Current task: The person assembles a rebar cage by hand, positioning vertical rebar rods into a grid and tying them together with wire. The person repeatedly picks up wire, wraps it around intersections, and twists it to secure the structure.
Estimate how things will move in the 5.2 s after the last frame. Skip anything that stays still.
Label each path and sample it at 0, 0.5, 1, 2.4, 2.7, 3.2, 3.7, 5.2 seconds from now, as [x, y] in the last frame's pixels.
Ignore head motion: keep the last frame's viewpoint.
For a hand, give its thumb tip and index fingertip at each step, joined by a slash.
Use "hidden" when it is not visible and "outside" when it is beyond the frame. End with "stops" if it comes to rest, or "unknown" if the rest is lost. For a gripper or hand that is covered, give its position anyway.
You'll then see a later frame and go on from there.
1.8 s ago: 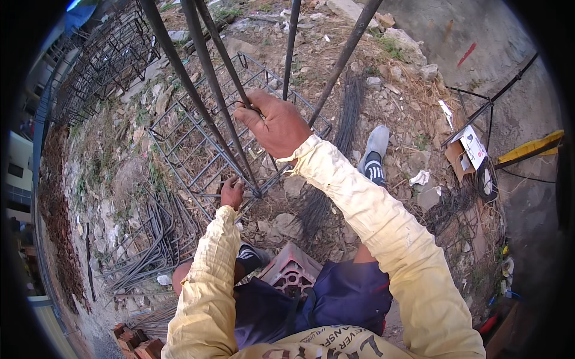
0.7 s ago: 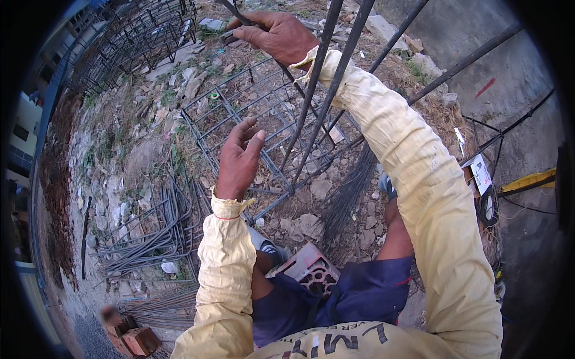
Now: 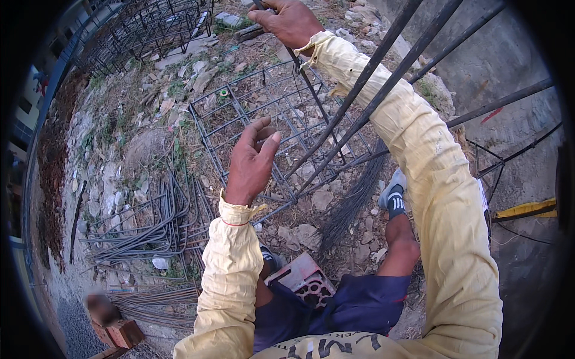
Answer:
long bent rebar rod: [283, 40] [345, 69] [370, 98] [403, 141] [388, 136] [383, 132] [387, 136] [332, 90]
short piece of tie wire: hidden [369, 56] hidden [414, 120] [401, 98] [393, 95] [391, 103] hidden
left hand: [278, 136]/[268, 121] [251, 137]/[245, 125] [254, 136]/[246, 128] [256, 167]/[253, 166] [258, 167]/[252, 169] [263, 168]/[255, 168] [260, 166]/[252, 170] [360, 291]/[355, 277]
right hand: [252, 13]/[252, 13] [334, 69]/[330, 67] [349, 112]/[346, 109] [367, 119]/[369, 112] [364, 105]/[364, 102] [368, 98]/[368, 96] [363, 105]/[363, 104] [330, 104]/[332, 102]

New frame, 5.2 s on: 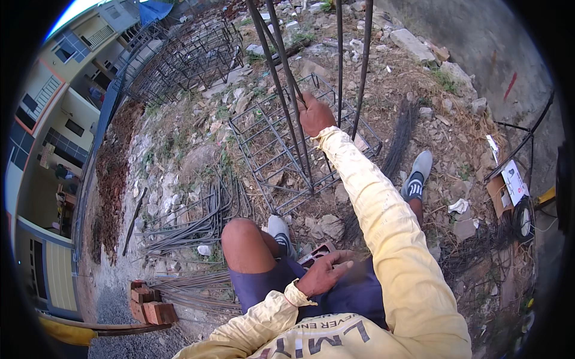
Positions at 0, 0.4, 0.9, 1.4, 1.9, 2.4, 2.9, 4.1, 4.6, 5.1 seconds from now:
long bent rebar rod: [296, 90] [296, 89] [298, 89] [302, 95] [297, 96] [297, 97] [304, 100] [300, 95] [302, 92] [301, 99]
left hand: [349, 259]/[349, 248] [347, 291]/[351, 279] [349, 297]/[352, 284] [357, 297]/[361, 287] [349, 239]/[353, 225] [307, 173]/[311, 168] [322, 174]/[322, 173] [329, 170]/[319, 165] [330, 152]/[316, 146] [326, 138]/[322, 138]
right hand: [296, 100]/[302, 99] [296, 100]/[300, 98] [296, 100]/[302, 99] [297, 102]/[301, 100] [295, 103]/[297, 102] [294, 105]/[297, 106] [301, 107]/[308, 114] [296, 105]/[305, 114] [299, 107]/[309, 116] [308, 112]/[319, 101]

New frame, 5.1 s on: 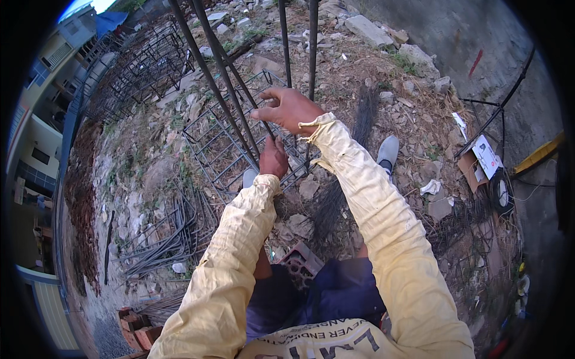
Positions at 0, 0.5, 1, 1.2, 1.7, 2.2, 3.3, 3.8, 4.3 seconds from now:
long bent rebar rod: [250, 99] [243, 103] [276, 108] [278, 103] [279, 106] [276, 110] [277, 103] [272, 100] [269, 104]
left hand: [280, 137]/[277, 138] [278, 139]/[275, 139] [278, 167]/[276, 165] [241, 184]/[242, 183] [243, 203]/[246, 200] [242, 211]/[245, 209] [240, 220]/[245, 220] [239, 227]/[244, 227] [241, 230]/[244, 228]
right hand: [254, 115]/[267, 100] [310, 175]/[312, 172] [282, 141]/[286, 133] [276, 137]/[280, 131] [270, 123]/[274, 117] [265, 127]/[270, 121] [266, 133]/[272, 128] [263, 134]/[268, 129] [259, 139]/[262, 135]

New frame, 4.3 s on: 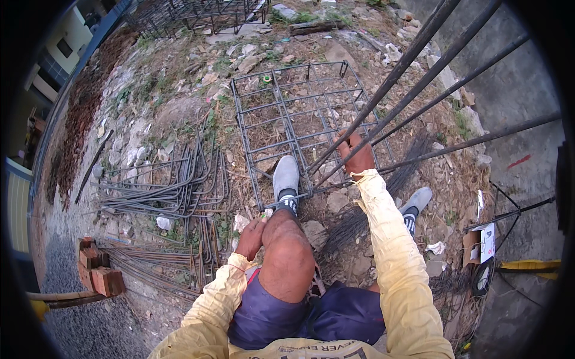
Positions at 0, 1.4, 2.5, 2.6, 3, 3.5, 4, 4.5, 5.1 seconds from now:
long bent rebar rod: [367, 112] [343, 104] [325, 103] [310, 107] [307, 107] [308, 103] [320, 108] [306, 111] [336, 116]
left hand: [268, 224]/[269, 220] [311, 179]/[310, 178] [312, 151]/[312, 154] [325, 147]/[323, 148] [326, 153]/[324, 153] [327, 157]/[324, 156] [326, 167]/[324, 163] [327, 168]/[325, 162] [336, 161]/[344, 147]
right hand: [338, 141]/[341, 137] [339, 133]/[344, 127] [335, 135]/[340, 126] [329, 136]/[333, 126] [330, 139]/[335, 128] [334, 138]/[336, 128] [344, 165]/[356, 143] [341, 201]/[340, 201] [346, 128]/[347, 123]

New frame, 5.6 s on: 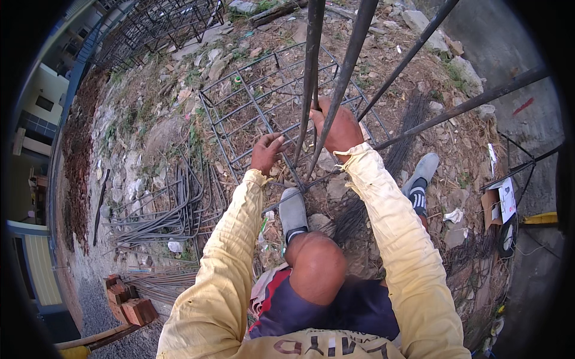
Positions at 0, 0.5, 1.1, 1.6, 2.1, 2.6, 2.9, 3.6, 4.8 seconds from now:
long bent rebar rod: [315, 97] [331, 84] [351, 91] [340, 88] [334, 89] [345, 93] [356, 103] [372, 108] [363, 110]
left hand: [282, 140]/[282, 138] [269, 247]/[271, 247] [279, 254]/[281, 253] [281, 255]/[283, 253] [277, 233]/[278, 230] [272, 177]/[268, 164] [260, 171]/[258, 166] [265, 175]/[265, 176] [262, 176]/[260, 177]
right hand: [314, 111]/[316, 105] [321, 108]/[327, 103] [339, 112]/[341, 105] [322, 126]/[322, 118] [322, 127]/[321, 119] [323, 124]/[321, 116] [313, 128]/[310, 119] [329, 126]/[327, 117] [326, 129]/[328, 123]

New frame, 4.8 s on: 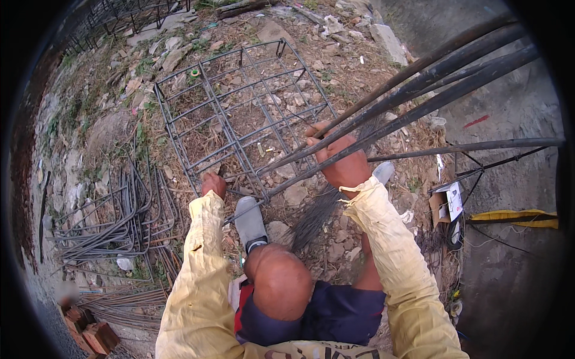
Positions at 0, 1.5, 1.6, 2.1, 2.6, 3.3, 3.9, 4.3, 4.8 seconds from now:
long bent rebar rod: [337, 121] [353, 120] [355, 122] [347, 124] [346, 121] [347, 120] [341, 119] [331, 114] [342, 113]
left hand: [217, 182]/[215, 182] [229, 183]/[225, 180] [223, 181]/[220, 178] [223, 183]/[221, 180] [223, 183]/[220, 179] [224, 181]/[221, 178] [248, 194]/[241, 195] [253, 192]/[244, 194] [244, 188]/[242, 192]
right hand: [314, 143]/[315, 135] [332, 141]/[333, 136] [325, 137]/[324, 134] [319, 138]/[320, 133] [323, 133]/[323, 130] [323, 131]/[324, 128] [318, 134]/[319, 129] stops

